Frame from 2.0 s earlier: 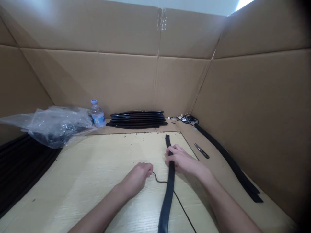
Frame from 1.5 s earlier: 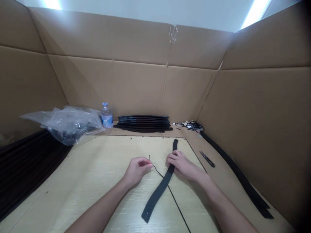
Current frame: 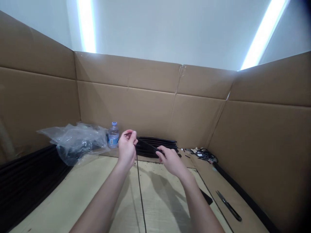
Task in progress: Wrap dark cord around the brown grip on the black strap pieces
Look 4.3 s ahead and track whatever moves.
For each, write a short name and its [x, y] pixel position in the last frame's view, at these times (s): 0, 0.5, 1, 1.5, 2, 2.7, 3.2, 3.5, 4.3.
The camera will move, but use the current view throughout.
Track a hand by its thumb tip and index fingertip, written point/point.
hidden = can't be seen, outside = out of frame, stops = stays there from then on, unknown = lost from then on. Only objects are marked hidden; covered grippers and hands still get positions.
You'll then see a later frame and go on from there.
black strap piece: [168, 158] [165, 162] [166, 163] [165, 163] [166, 163] [166, 165] [167, 165] [167, 165] [171, 166]
dark cord: [139, 181] [141, 194] [144, 197] [144, 198] [142, 198] [143, 199] [143, 200] [143, 200] [132, 196]
left hand: [136, 132]/[133, 133] [153, 153]/[151, 152] [152, 152]/[154, 155] [152, 155]/[154, 156] [151, 155]/[153, 156] [152, 157]/[153, 159] [152, 157]/[152, 158] [152, 157]/[152, 158] [141, 151]/[141, 152]
right hand: [158, 152]/[156, 154] [158, 156]/[156, 158] [157, 158]/[155, 158] [155, 156]/[157, 163] [154, 162]/[157, 159] [155, 160]/[156, 162] [155, 157]/[157, 162] [155, 158]/[158, 163] [158, 158]/[160, 164]

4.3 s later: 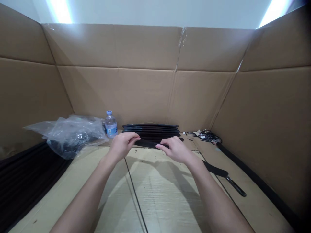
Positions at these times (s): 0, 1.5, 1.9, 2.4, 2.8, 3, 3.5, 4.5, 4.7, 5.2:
black strap piece: [173, 150] [172, 152] [169, 157] [163, 158] [163, 158] [165, 154] [165, 146] [168, 147] [171, 148] [171, 154]
dark cord: [133, 184] [148, 191] [150, 195] [147, 195] [143, 193] [131, 190] [141, 193] [155, 191] [153, 192] [149, 195]
left hand: [139, 139]/[140, 140] [146, 150]/[149, 154] [147, 151]/[146, 156] [143, 148]/[145, 153] [142, 148]/[142, 152] [134, 141]/[133, 144] [154, 162]/[155, 161] [155, 146]/[158, 150] [152, 148]/[156, 150] [151, 150]/[152, 150]
right hand: [157, 145]/[161, 151] [155, 147]/[159, 151] [150, 155]/[154, 157] [148, 156]/[148, 151] [149, 156]/[147, 155] [153, 152]/[150, 151] [157, 144]/[155, 142] [158, 141]/[157, 141] [159, 143]/[157, 140] [154, 150]/[154, 151]

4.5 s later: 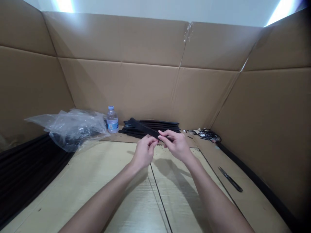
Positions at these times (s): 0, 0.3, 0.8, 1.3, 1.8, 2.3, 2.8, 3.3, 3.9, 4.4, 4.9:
black strap piece: [170, 142] [172, 144] [172, 150] [171, 153] [170, 151] [167, 152] [169, 143] [167, 143] [168, 144] [167, 144] hidden
dark cord: [156, 184] [154, 185] [150, 188] [152, 189] [154, 190] [144, 188] [129, 188] [175, 186] [157, 186] [151, 185] [149, 184]
left hand: [157, 141]/[160, 145] [154, 144]/[157, 146] [152, 145]/[154, 145] [152, 145]/[155, 145] [150, 140]/[152, 143] [145, 140]/[144, 142] [138, 142]/[136, 142] [158, 140]/[160, 133] [158, 139]/[159, 135] [158, 138]/[155, 140] [154, 136]/[150, 137]
right hand: [160, 137]/[159, 137] [161, 138]/[159, 136] [155, 146]/[155, 146] [154, 148]/[155, 147] [153, 148]/[155, 145] [152, 150]/[151, 149] [160, 140]/[162, 142] [161, 134]/[163, 136] [160, 134]/[162, 136] [159, 135]/[161, 135] unknown

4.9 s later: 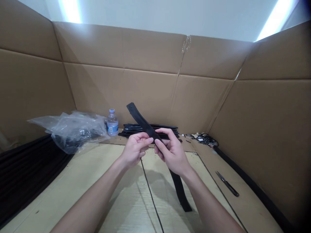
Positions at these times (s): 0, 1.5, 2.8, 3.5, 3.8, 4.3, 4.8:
black strap piece: hidden [169, 156] [166, 149] [161, 166] [157, 163] [156, 155] [154, 150]
dark cord: [148, 185] [149, 187] [150, 186] [145, 185] [142, 183] stops
left hand: [154, 139]/[150, 140] [156, 143]/[150, 146] [150, 137]/[150, 143] [143, 140]/[143, 142] [140, 136]/[137, 141] stops

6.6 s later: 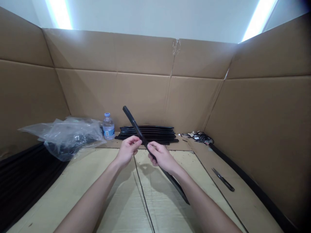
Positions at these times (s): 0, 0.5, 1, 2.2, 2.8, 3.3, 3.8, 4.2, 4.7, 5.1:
black strap piece: [155, 156] [156, 161] [156, 156] [156, 161] [157, 160] [159, 161] [159, 162] [160, 159] [155, 169] [155, 162]
left hand: [143, 141]/[139, 143] [145, 143]/[141, 143] [145, 143]/[137, 148] [147, 146]/[141, 147] [148, 147]/[146, 148] [149, 145]/[146, 149] [149, 144]/[143, 149] [144, 141]/[141, 149] [146, 145]/[141, 151] [147, 144]/[142, 151]
right hand: [147, 145]/[146, 150] [145, 148]/[149, 154] [149, 144]/[156, 149] [146, 147]/[146, 145] [152, 142]/[154, 149] [153, 139]/[153, 151] [152, 140]/[153, 148] [150, 146]/[152, 148] [143, 159]/[150, 157] [150, 141]/[147, 150]

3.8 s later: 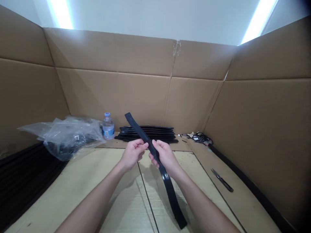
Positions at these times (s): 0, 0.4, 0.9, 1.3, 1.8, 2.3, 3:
black strap piece: [159, 162] [160, 160] [155, 169] [155, 162] [157, 159] [157, 164] [161, 168]
left hand: [149, 144]/[143, 150] [145, 141]/[141, 149] [147, 146]/[141, 151] [147, 144]/[142, 151] [147, 141]/[143, 150] [147, 143]/[143, 151] [149, 148]/[144, 157]
right hand: [153, 140]/[153, 149] [150, 146]/[153, 148] [144, 159]/[150, 157] [150, 141]/[147, 150] [152, 141]/[151, 149] [148, 145]/[149, 153] [152, 143]/[151, 153]

